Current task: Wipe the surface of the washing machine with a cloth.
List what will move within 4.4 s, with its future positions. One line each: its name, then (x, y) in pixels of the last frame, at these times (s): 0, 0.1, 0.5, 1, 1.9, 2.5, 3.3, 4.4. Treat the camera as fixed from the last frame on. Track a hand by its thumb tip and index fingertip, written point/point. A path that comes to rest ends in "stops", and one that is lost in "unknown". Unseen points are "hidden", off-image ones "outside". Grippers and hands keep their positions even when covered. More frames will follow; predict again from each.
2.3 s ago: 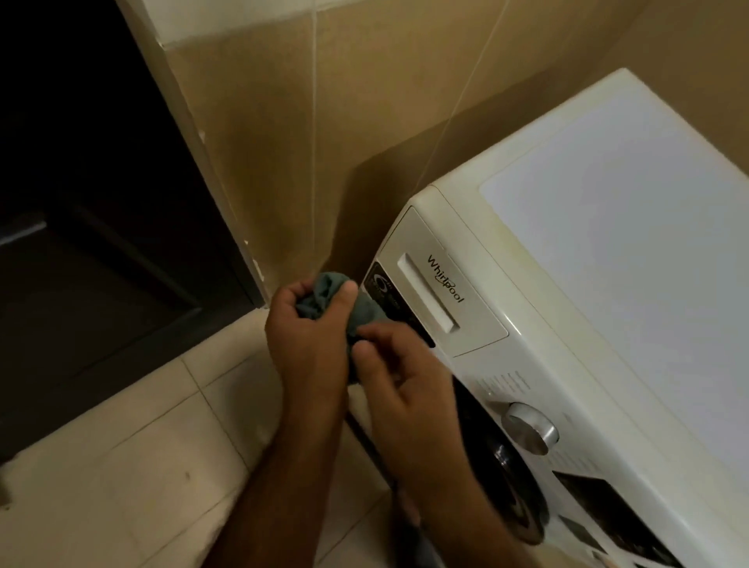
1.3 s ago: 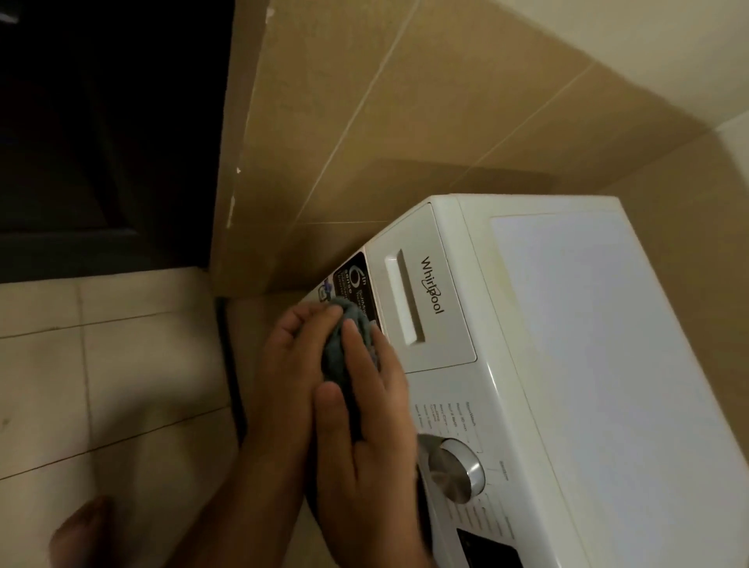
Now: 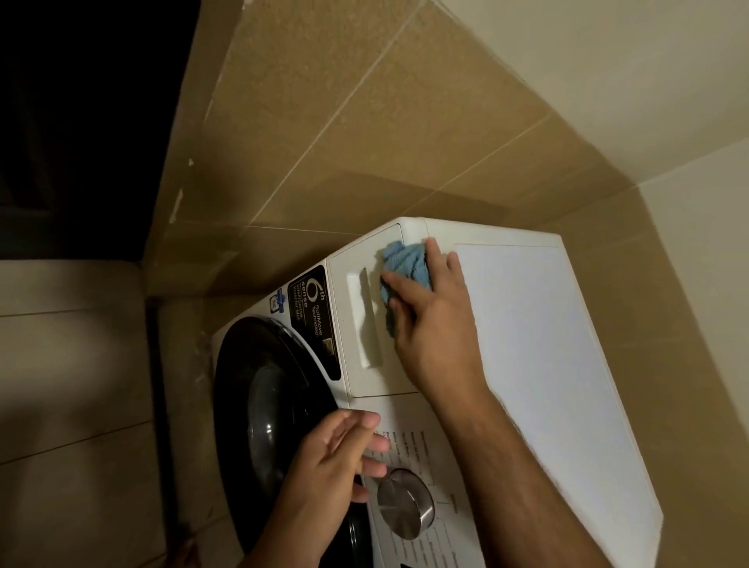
blue cloth: (405, 272) (403, 251) (427, 349) (381, 213) (381, 248) (397, 384) (387, 369) (379, 365)
left hand: (368, 417)/(380, 422) (367, 415)/(379, 420) (356, 413)/(371, 418) (344, 393)/(358, 396) (283, 382)/(305, 393) (271, 386)/(295, 401) (243, 375)/(271, 390) (289, 397)/(304, 391)
right hand: (396, 297)/(384, 269) (396, 271)/(385, 243) (424, 377)/(432, 330) (370, 228)/(372, 209) (324, 265)/(320, 233) (378, 432)/(336, 363) (392, 420)/(327, 367) (366, 399)/(325, 341)

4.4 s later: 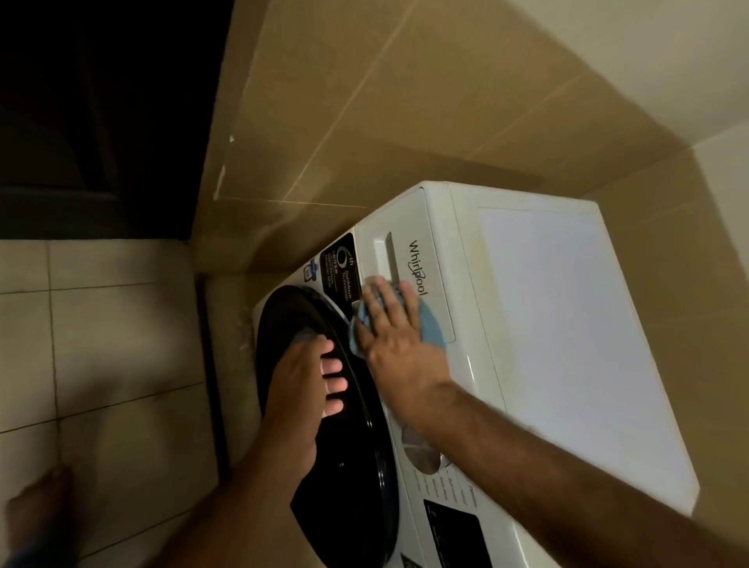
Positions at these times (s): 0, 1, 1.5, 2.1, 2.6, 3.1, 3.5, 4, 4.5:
blue cloth: (404, 322) (421, 363) (442, 395) (437, 448) (459, 380) (482, 497) (456, 517) (603, 551) outside
left hand: (321, 346)/(335, 343) (364, 343)/(381, 341) (398, 369)/(418, 378) unknown
right hand: (392, 353)/(353, 300) (366, 411)/(369, 360) (449, 423)/(441, 374) (425, 494)/(409, 445) (484, 421)/(476, 408) (480, 526)/(484, 516) (462, 561)/(479, 529) outside outside

